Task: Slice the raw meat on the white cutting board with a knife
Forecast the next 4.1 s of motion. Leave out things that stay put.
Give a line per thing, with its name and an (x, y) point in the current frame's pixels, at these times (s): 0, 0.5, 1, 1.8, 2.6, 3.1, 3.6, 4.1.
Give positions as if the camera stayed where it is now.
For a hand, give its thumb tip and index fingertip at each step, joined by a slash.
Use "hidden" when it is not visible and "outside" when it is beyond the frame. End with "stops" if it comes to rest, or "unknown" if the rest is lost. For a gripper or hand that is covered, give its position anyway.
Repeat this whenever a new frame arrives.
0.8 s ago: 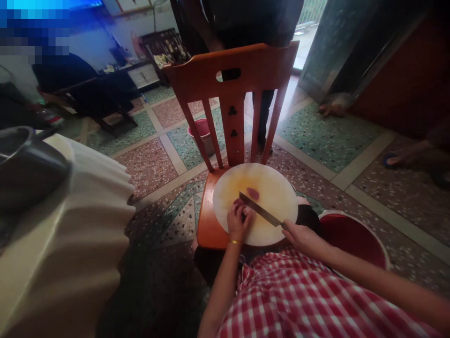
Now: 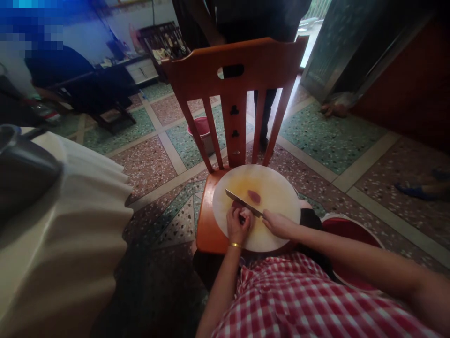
steel cleaver knife: (244, 204) (251, 209) (255, 209) (250, 209) (234, 201) (234, 201) (245, 206) (255, 211)
right hand: (265, 220)/(265, 219) (273, 227)/(272, 225) (278, 226)/(277, 224) (274, 231)/(273, 229) (252, 216)/(252, 214) (254, 219)/(253, 213) unknown

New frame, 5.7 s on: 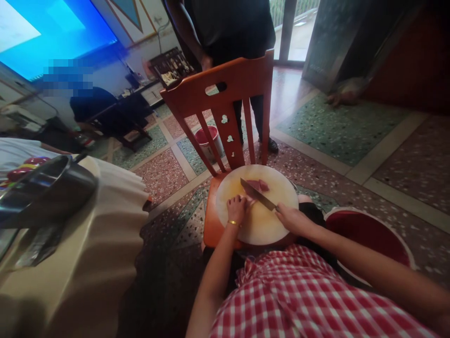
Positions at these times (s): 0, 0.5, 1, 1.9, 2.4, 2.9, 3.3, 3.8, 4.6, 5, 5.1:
steel cleaver knife: (258, 195) (241, 193) (254, 207) (239, 203) (236, 199) (251, 213) (231, 202) (242, 199) (262, 194) (257, 194) (247, 187)
chunk of raw meat: (247, 202) (243, 202) (237, 208) (238, 208) (238, 209) (237, 209) (237, 208) (236, 207) (236, 204) (232, 204) (232, 204)
left hand: (247, 208)/(246, 201) (246, 208)/(246, 201) (239, 220)/(241, 211) (243, 216)/(243, 211) (243, 216)/(243, 211) (243, 216)/(243, 212) (244, 216)/(243, 211) (243, 216)/(243, 211) (246, 207)/(247, 201) (249, 198)/(252, 192) (249, 198)/(251, 193)
right hand: (276, 214)/(278, 213) (258, 208)/(257, 204) (275, 224)/(275, 223) (258, 216)/(257, 211) (254, 211)/(253, 206) (273, 232)/(274, 232) (249, 218)/(250, 214) unknown

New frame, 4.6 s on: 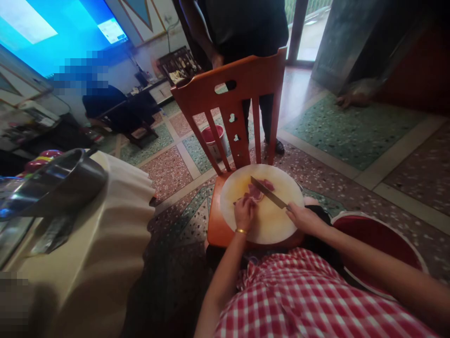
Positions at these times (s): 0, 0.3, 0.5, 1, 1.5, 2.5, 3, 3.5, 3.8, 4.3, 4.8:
steel cleaver knife: (269, 193) (263, 194) (253, 187) (271, 198) (259, 180) (257, 200) (255, 198) (258, 196) (257, 194) (255, 211) (254, 213)
chunk of raw meat: (241, 203) (237, 203) (237, 203) (237, 203) (237, 203) (247, 209) (248, 214) (247, 213) (247, 213) (246, 212) (241, 226)
left hand: (251, 206)/(253, 200) (255, 197)/(257, 192) (254, 197)/(257, 192) (254, 197)/(254, 191) (258, 190)/(261, 185) (243, 213)/(246, 201) (247, 218)/(243, 221) unknown
right hand: (286, 213)/(287, 212) (280, 211)/(281, 209) (267, 199)/(268, 196) (287, 212)/(288, 212) (273, 195)/(273, 188) (277, 217)/(278, 217) (274, 212)/(274, 209) (276, 210)/(277, 209) (269, 206)/(271, 204) (270, 220)/(265, 216) (267, 228)/(263, 216)

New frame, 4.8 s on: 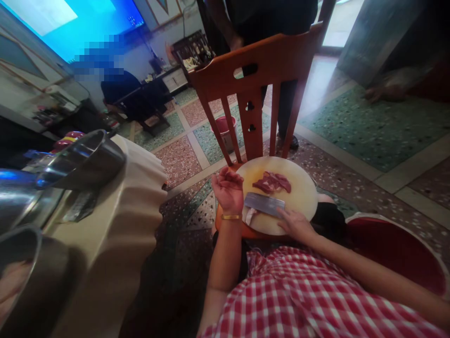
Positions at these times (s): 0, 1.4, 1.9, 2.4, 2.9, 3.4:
chunk of raw meat: (250, 215) hidden hidden (250, 214) (255, 203) (253, 205)

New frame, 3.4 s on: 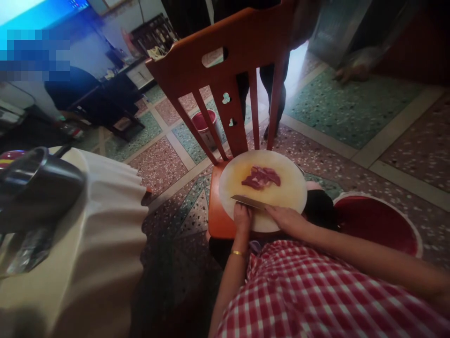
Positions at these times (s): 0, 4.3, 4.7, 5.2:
steel cleaver knife: (249, 202) (250, 194) (249, 200) (238, 197)
right hand: (276, 216)/(267, 208) (276, 206)/(267, 200) (277, 212)/(268, 208) (261, 206)/(256, 205)

